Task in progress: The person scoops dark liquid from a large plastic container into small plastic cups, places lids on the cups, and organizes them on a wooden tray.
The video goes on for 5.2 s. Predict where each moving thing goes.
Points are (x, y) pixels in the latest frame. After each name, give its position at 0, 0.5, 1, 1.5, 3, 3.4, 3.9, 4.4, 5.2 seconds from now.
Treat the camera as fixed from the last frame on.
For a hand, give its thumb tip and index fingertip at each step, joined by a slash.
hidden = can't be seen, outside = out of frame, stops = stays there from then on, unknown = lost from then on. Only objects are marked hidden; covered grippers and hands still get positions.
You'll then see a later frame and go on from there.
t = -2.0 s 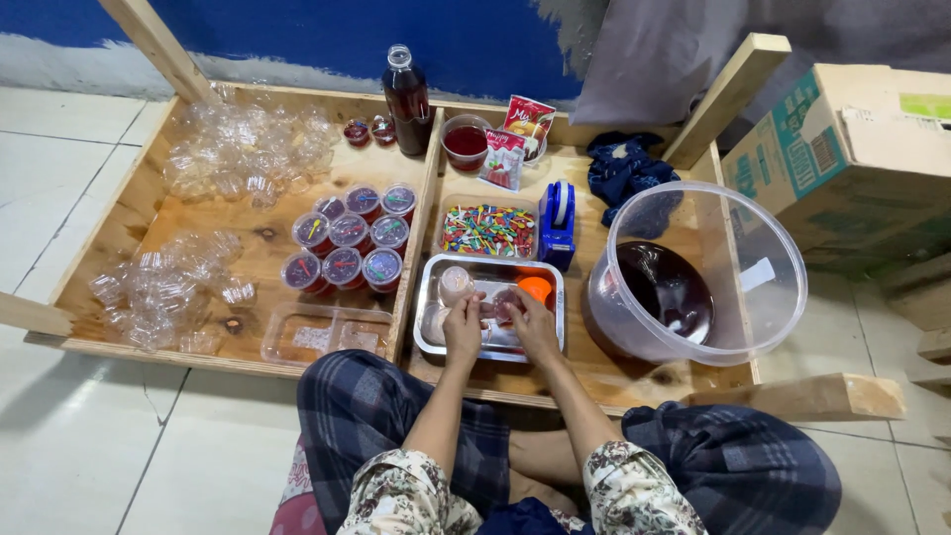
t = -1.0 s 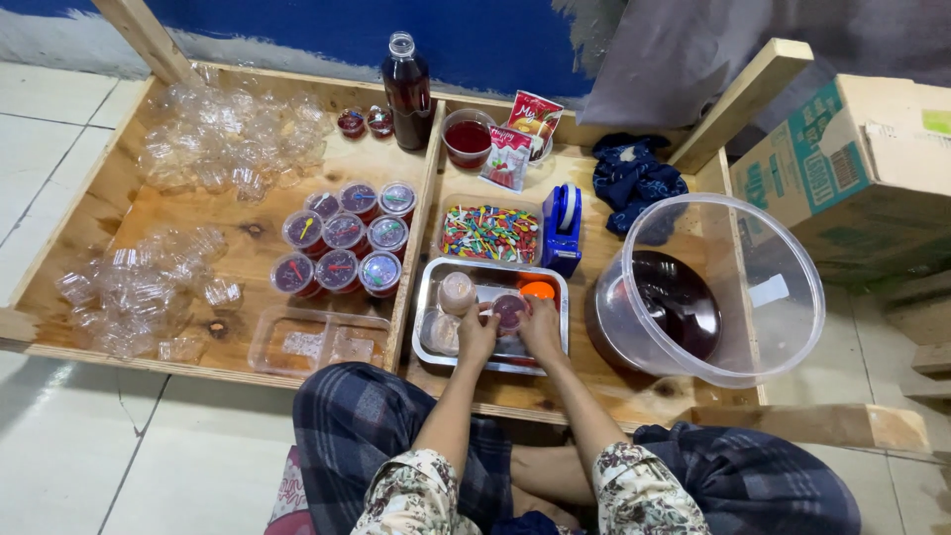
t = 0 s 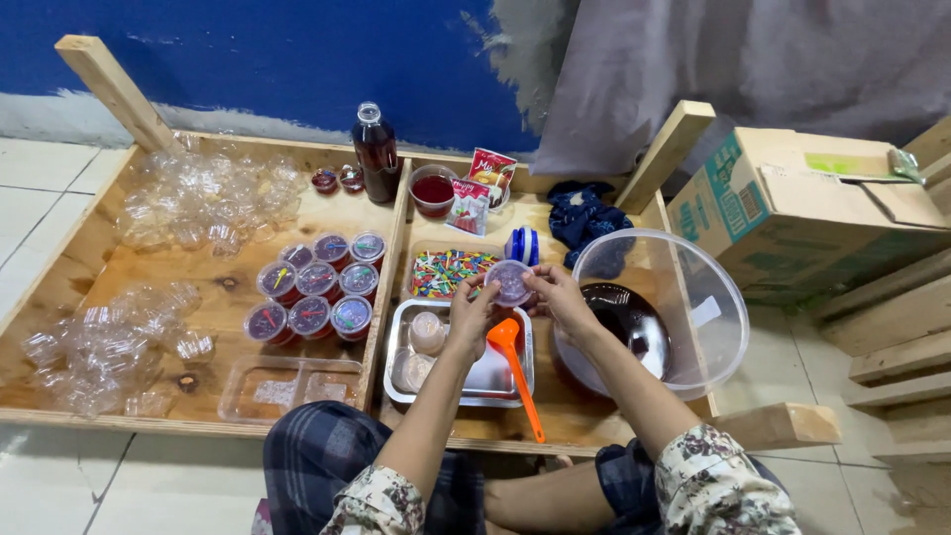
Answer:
lidded plastic cup of dark red liquid: (508, 284) (522, 285) (521, 289) (524, 289) (511, 308) (509, 299) (513, 307) (509, 299) (507, 302)
left hand: (501, 280)/(491, 275) (513, 274)/(502, 268) (529, 262)/(513, 289) (522, 267)/(518, 293) (507, 287)/(501, 306) (504, 283)/(503, 310) (516, 288)/(502, 316) (512, 286)/(504, 310) (506, 288)/(502, 311)
right hand: (523, 274)/(528, 273) (529, 251)/(527, 264) (523, 256)/(519, 269) (528, 258)/(530, 266) (509, 278)/(507, 308) (523, 269)/(513, 294) (507, 271)/(507, 301) (523, 269)/(508, 299) (515, 265)/(500, 297)

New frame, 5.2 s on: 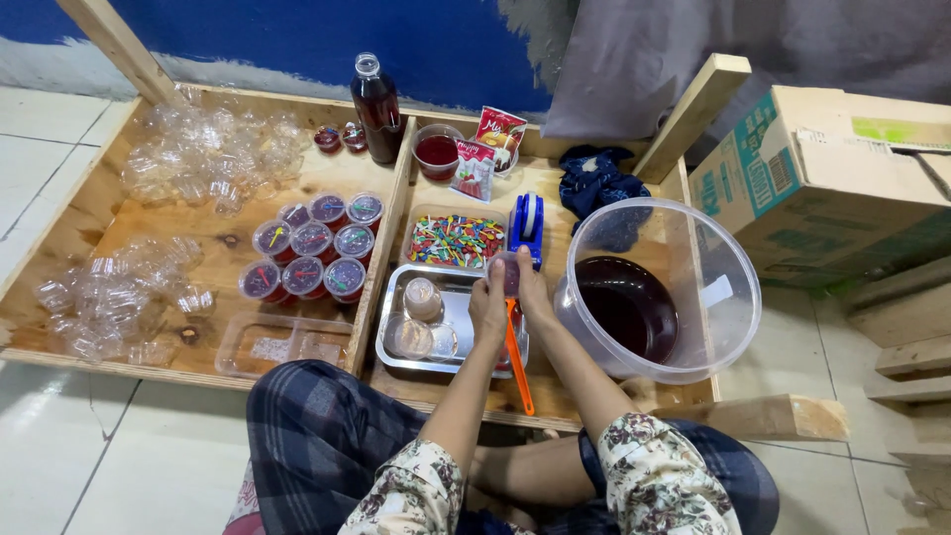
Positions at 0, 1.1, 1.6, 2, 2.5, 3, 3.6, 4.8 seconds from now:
lidded plastic cup of dark red liquid: (505, 275) (508, 279) (506, 275) (504, 283) (504, 272) (487, 265) (458, 257) (395, 227)
left hand: (503, 260)/(501, 283) (507, 249)/(504, 284) (491, 259)/(502, 287) (500, 265)/(498, 297) (508, 269)/(499, 289) (486, 257)/(481, 281) (466, 259)/(459, 271) (396, 228)/(384, 222)
right hand: (516, 237)/(500, 269) (503, 246)/(501, 272) (518, 245)/(506, 273) (493, 256)/(498, 281) (519, 245)/(506, 272) (499, 240)/(494, 269) (468, 232)/(463, 259) (479, 273)/(471, 263)

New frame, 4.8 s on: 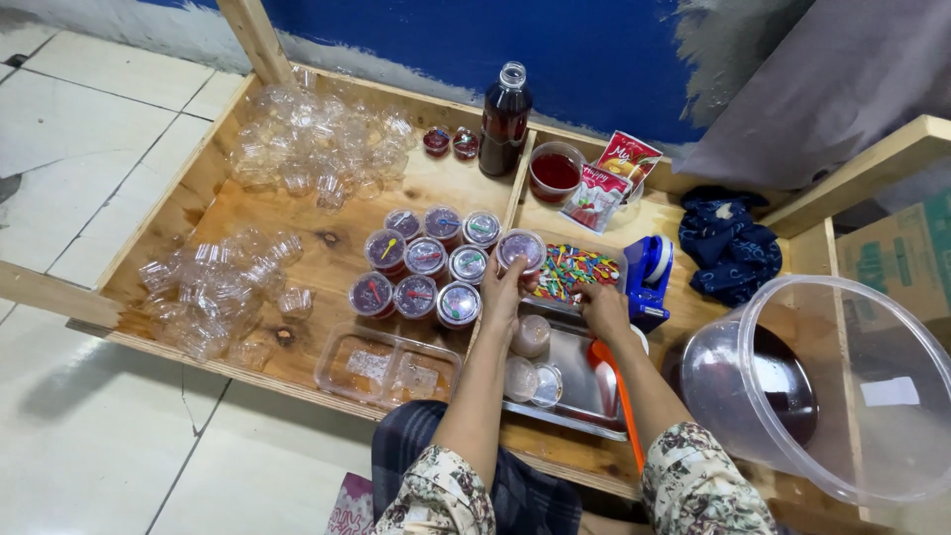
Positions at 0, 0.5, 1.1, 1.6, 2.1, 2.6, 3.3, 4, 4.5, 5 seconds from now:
lidded plastic cup of dark red liquid: (520, 253) (502, 251) (445, 233) (391, 234) (396, 234) (458, 237) (491, 252) (502, 263) (502, 261) (458, 237)
tiny blue plastic spoon: hidden (511, 246) (454, 229) (388, 232) (394, 231) (456, 234) (490, 249) (501, 260) (500, 258) (455, 235)
left hand: (525, 256)/(505, 244) (513, 257)/(486, 238) (461, 241)/(429, 218) (411, 243)/(377, 232) (415, 246)/(381, 231) (470, 251)/(443, 230) (500, 262)/(478, 243) (513, 271)/(491, 250) (512, 271)/(492, 249) (469, 248)/(446, 225)
right hand: (580, 304)/(572, 292) (522, 245)/(518, 228) (478, 222)/(477, 213) (457, 244)/(457, 238) (502, 220)/(499, 215) (561, 299)/(565, 292) (579, 272)/(583, 266) (586, 245)/(585, 234) (583, 247)/(588, 230) (482, 224)/(485, 219)

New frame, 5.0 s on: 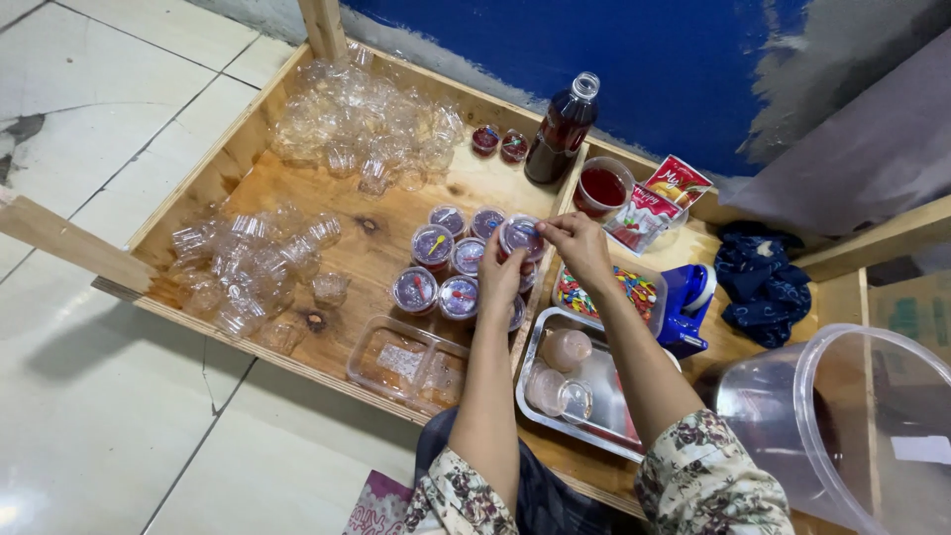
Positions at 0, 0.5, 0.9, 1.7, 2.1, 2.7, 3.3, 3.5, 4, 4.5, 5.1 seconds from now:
lidded plastic cup of dark red liquid: (520, 238) (474, 215) (453, 196) (453, 208) stops
orange plastic ladle: (655, 370) (655, 370) (655, 370) (655, 370) (655, 370) (655, 370) (655, 370) (655, 370) (655, 370) (655, 370) (652, 394)
empty clear plastic cup: (569, 349) (569, 349) (569, 349) (569, 349) (569, 349) (569, 349) (569, 349) (569, 349) (582, 339) (617, 327) (608, 327)
tiny blue plastic spoon: (520, 235) (475, 212) (458, 193) (456, 205) stops
left hand: (524, 250)/(500, 224) (477, 227)/(448, 207) (443, 198)/(435, 194) (434, 203)/(433, 211) (432, 204)/(436, 210) (431, 201)/(426, 198) (561, 272)/(563, 263) (556, 307)/(564, 295) (541, 323)/(552, 308) (607, 339)/(579, 299) (617, 341)/(582, 297)
right hand: (539, 227)/(540, 222) (490, 209)/(493, 201) (475, 192)/(470, 185) (468, 200)/(465, 195) (469, 199)/(466, 193) (478, 197)/(476, 189) (577, 261)/(574, 252) (576, 318)/(577, 303) (582, 339)/(589, 310) (643, 325)/(640, 313) (643, 408)/(658, 398)

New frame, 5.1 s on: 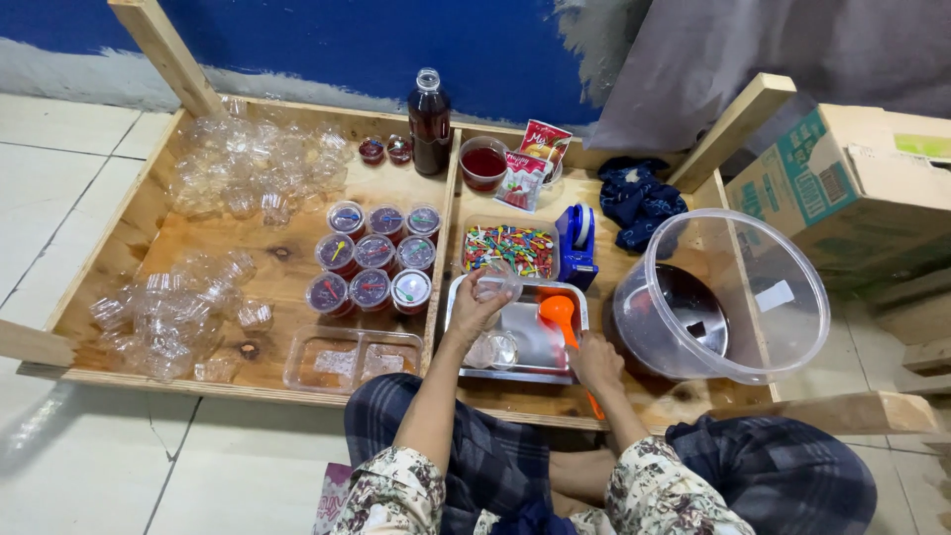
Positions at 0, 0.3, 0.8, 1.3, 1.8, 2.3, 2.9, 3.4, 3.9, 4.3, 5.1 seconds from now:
orange plastic ladle: (569, 334) (570, 333) (579, 302) (704, 242) (661, 324) (657, 293) (665, 331) (678, 290) (652, 311) (673, 291) (672, 293)
empty clear plastic cup: (495, 284) (488, 279) (492, 282) (488, 279) (641, 251) (679, 244) (669, 252) stops
left hand: (510, 294)/(479, 267) (514, 300)/(478, 261) (507, 305)/(483, 262) (506, 299)/(469, 259) (656, 280)/(611, 235) (690, 267)/(647, 231) (678, 277)/(642, 237) (679, 278)/(641, 239) (682, 279)/(643, 240) (689, 277)/(643, 246) (691, 278)/(642, 246)
right hand: (564, 349)/(578, 337) (573, 367)/(582, 344) (591, 340)/(597, 319) (730, 291)/(732, 279) (682, 334)/(676, 330) (675, 298)/(669, 297) (682, 329)/(679, 328) (689, 309)/(687, 307) (670, 318)/(665, 316) (693, 308)/(687, 308) (693, 302)/(692, 304)

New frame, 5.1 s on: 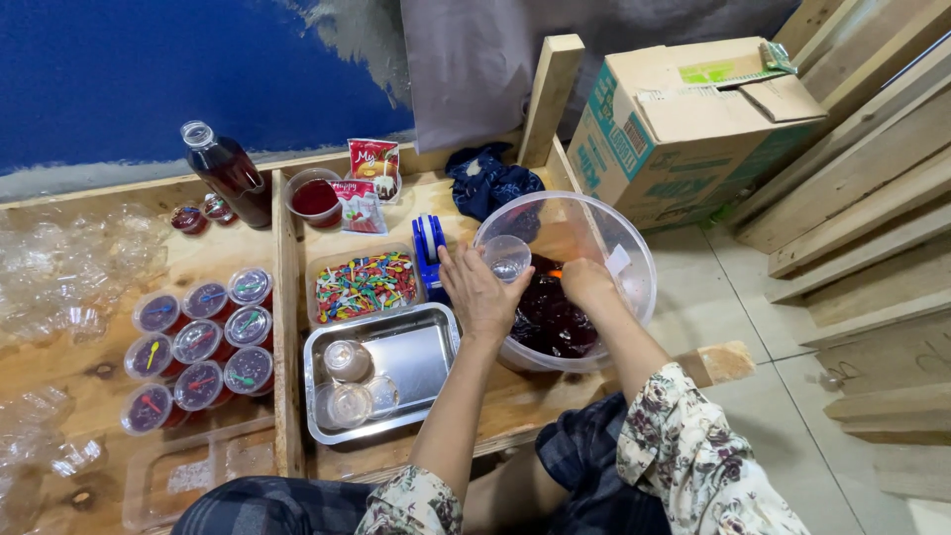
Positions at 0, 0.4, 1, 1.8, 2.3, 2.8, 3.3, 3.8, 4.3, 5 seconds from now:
orange plastic ladle: (554, 273) (525, 317) (548, 299) (552, 267) (528, 313) (528, 308) (528, 303) (538, 318) (537, 278) (522, 323)
right hand: (576, 277)/(577, 278) (545, 315)/(539, 315) (569, 301)/(568, 299) (575, 273)/(575, 276) (543, 309)/(548, 308) (570, 274)/(569, 280) (542, 299)/(547, 302) (551, 310)/(550, 311) (551, 278)/(550, 275) (527, 308)/(526, 312)

